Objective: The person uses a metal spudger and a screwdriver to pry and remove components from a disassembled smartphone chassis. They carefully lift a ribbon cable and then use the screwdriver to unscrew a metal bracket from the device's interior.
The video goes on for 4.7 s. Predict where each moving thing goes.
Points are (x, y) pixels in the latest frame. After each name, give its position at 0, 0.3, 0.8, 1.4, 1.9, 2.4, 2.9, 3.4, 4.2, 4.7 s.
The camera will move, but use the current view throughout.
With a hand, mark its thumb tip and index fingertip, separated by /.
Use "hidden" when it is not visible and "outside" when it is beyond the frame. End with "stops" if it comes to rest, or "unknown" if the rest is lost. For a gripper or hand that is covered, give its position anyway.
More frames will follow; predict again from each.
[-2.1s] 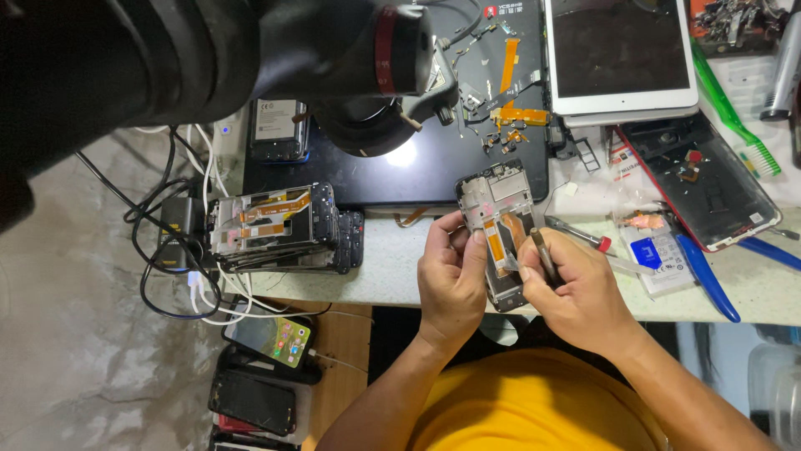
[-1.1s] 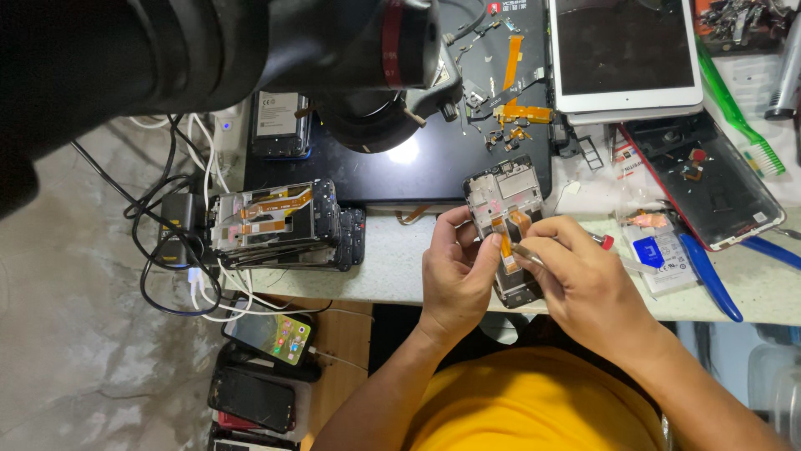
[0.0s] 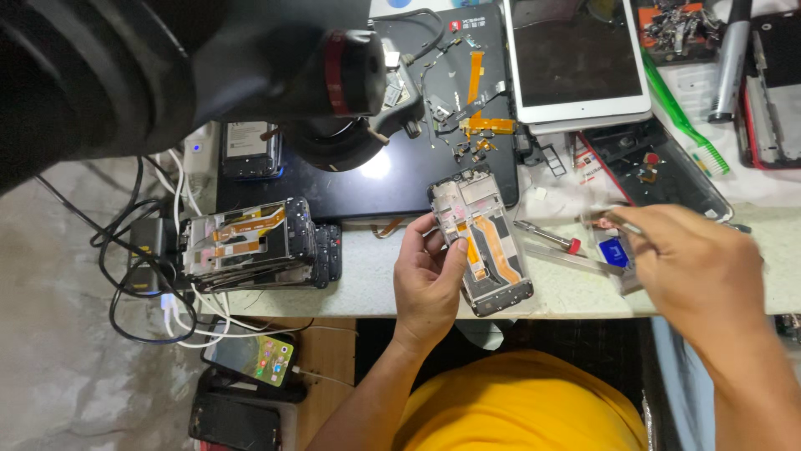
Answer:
metal spudger: (630, 227) (605, 208) (601, 224) stops
small strip of amber tape: (473, 249) (475, 249) (482, 252) (476, 269) (531, 284) (532, 253) (530, 253) (532, 255) (580, 230) (609, 220)
left hand: (463, 243)/(451, 214) (465, 243)/(458, 214) (467, 242)/(471, 211) (459, 236)/(457, 212) (454, 231)/(449, 211) (457, 236)/(453, 211) (456, 233)/(460, 200) stops
right hand: (631, 233)/(618, 207) (603, 222)/(609, 193) (521, 249)/(511, 222) (500, 295)/(500, 287) (544, 271)/(545, 258) (543, 259)/(548, 247) (543, 259)/(553, 242) (548, 261)/(559, 255) (598, 218)/(601, 214) (630, 213)/(639, 204)

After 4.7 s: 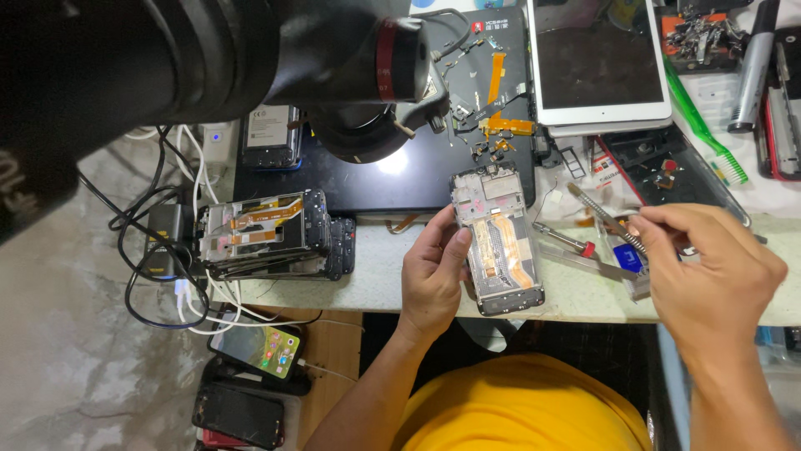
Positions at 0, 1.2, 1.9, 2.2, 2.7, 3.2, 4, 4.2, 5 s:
smartphone chassis with orange ribbon cable: (498, 242) (501, 229) (537, 221) (549, 217) (561, 205) (597, 209) (476, 290) (474, 279) (455, 273)
silver-backed phone display panel: hidden hidden (488, 228) (488, 225) (465, 218) (453, 210) (448, 197) (436, 210) (513, 257)
small strip of amber tape: (622, 223) (574, 226) stops
left hand: (463, 233)/(470, 202) (481, 247)/(468, 197) (467, 241)/(468, 198) (497, 270)/(472, 197) (470, 258)/(454, 191) (449, 231)/(452, 189) (425, 235)/(419, 194) (406, 247)/(402, 204) (487, 302)/(481, 261)
right hand: (642, 217)/(652, 209) (502, 321)/(515, 262) (549, 314)/(550, 246) (571, 299)/(562, 245) (592, 264)/(569, 219) (639, 267)/(616, 240) (541, 307)/(510, 283) (507, 323)/(500, 273) (524, 290)/(525, 268)

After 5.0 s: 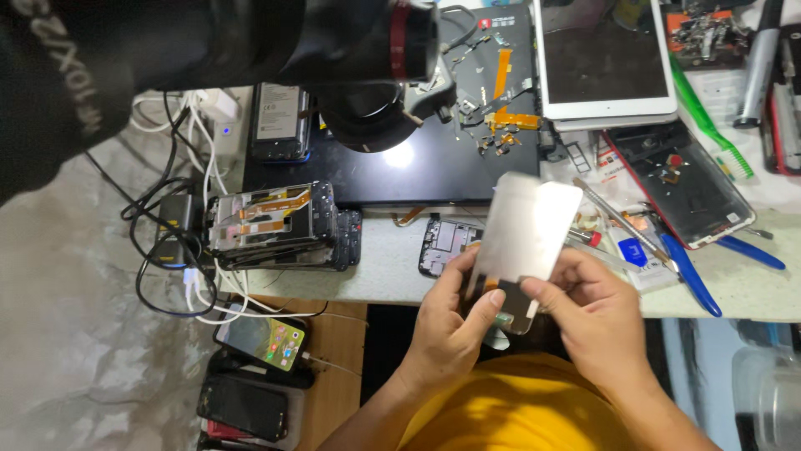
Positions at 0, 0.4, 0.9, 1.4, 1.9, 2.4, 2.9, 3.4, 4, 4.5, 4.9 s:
smartphone chassis with orange ribbon cable: (466, 248) (466, 248) (466, 248) (466, 248) (466, 248) (489, 256) (486, 270) stops
silver-backed phone display panel: (521, 251) (461, 239) (348, 212) (273, 209) (278, 201) stops
small strip of amber tape: (583, 219) (583, 219) (583, 219) (583, 219) (583, 219) (583, 219) (583, 219) (579, 219) (575, 218) (575, 211) (679, 180)
left hand: (494, 295)/(488, 255) (470, 289)/(453, 267) (407, 264)/(403, 225) (415, 286)/(415, 246) (417, 266)/(419, 253) (439, 266)/(428, 257) (497, 310)/(472, 263) (498, 307)/(469, 265) stops
right hand: (531, 284)/(532, 262) (503, 286)/(498, 246) (421, 214)/(407, 197) (326, 185)/(324, 182) (463, 218)/(453, 198) (538, 309)/(561, 249) (569, 286)/(577, 252) (590, 239)/(582, 210) (585, 243)/(592, 226) (584, 224)/(583, 212) (660, 192)/(687, 185)

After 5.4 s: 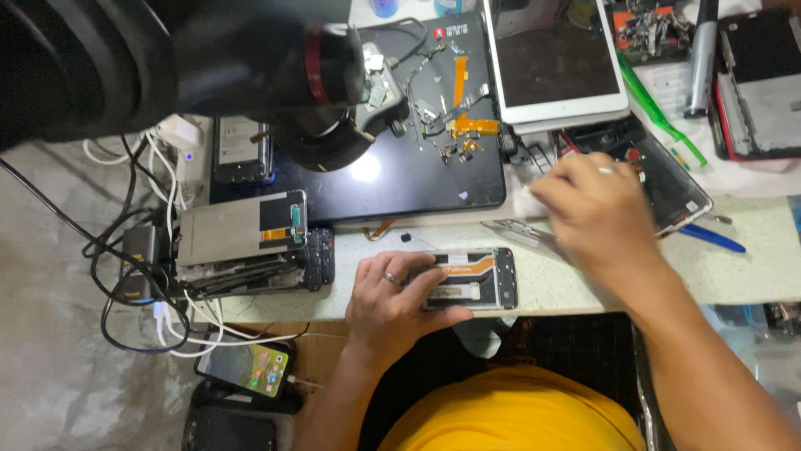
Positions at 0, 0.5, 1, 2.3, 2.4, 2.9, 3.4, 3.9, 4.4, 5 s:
smartphone chassis with orange ribbon cable: (451, 278) (451, 278) (469, 276) stops
red-capped precision screwdriver: (532, 232) (532, 232) (532, 232) (532, 232) (532, 232) (532, 232) (540, 238) (615, 256) (596, 253) (556, 241)
left hand: (471, 310)/(440, 271) (473, 306)/(443, 270) (487, 309)/(460, 270) (490, 308)/(460, 268) (490, 308)/(460, 268) (491, 310)/(461, 269) (489, 312)/(461, 270) (493, 319)/(463, 269) (481, 313)/(473, 270) (485, 315)/(473, 271)
right hand: (549, 197)/(538, 186) (656, 173)/(651, 163) (656, 173)/(662, 171) (697, 187)/(703, 187) (709, 193)/(716, 195) (671, 219)/(681, 193) (552, 251)/(551, 233) (614, 250)/(620, 231) (582, 262)/(611, 216) (539, 253)/(555, 212)

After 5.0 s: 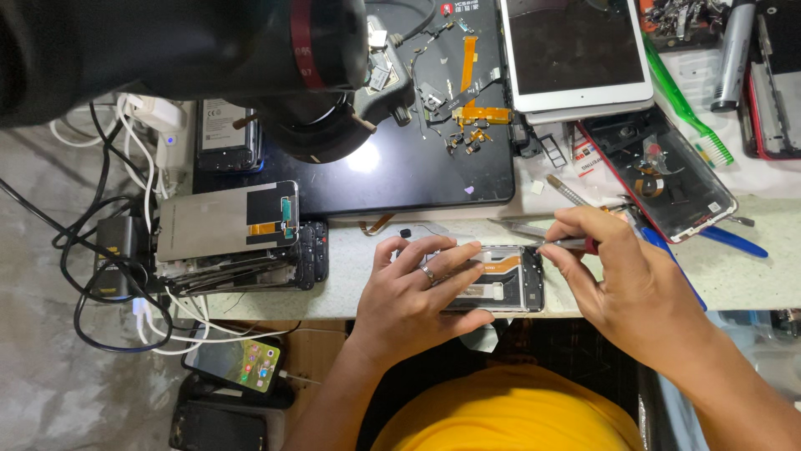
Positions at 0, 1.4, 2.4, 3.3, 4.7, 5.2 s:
red-capped precision screwdriver: (569, 244) (534, 243) (543, 248) (558, 258) (606, 297) (607, 283)
left hand: (489, 318)/(477, 271) (488, 320)/(477, 271) (487, 316)/(476, 270) (486, 316)/(477, 269) (528, 243)/(523, 241) (499, 280)/(496, 279)
right hand: (549, 255)/(569, 213) (538, 247)/(562, 235) (530, 253)/(530, 221) (554, 259)/(533, 229) (584, 293)/(596, 290) (591, 280)/(603, 272)

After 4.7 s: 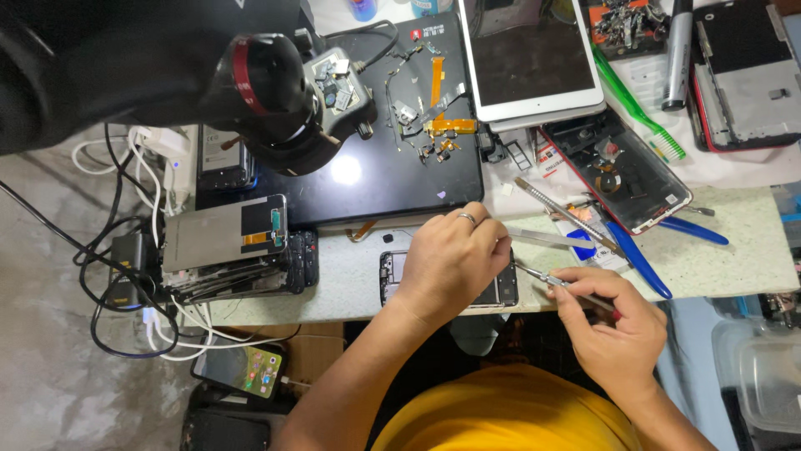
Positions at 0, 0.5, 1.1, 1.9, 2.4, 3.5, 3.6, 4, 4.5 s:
red-capped precision screwdriver: (566, 287) (566, 271) (507, 241) (507, 238) (510, 237) (522, 249) (528, 245) (555, 250) (530, 266)
left hand: (502, 242)/(496, 240) (475, 278)/(471, 277) (474, 281)/(471, 279) (470, 278)/(468, 276) (467, 277)/(467, 277) (476, 277)/(468, 270) stops
right hand: (561, 289)/(572, 285) (561, 274)/(571, 266) (512, 261)/(530, 253) (520, 252)/(539, 239) (523, 254)/(541, 239) (542, 263)/(517, 241) (523, 265)/(518, 236) (549, 260)/(550, 239) (532, 284)/(529, 260)

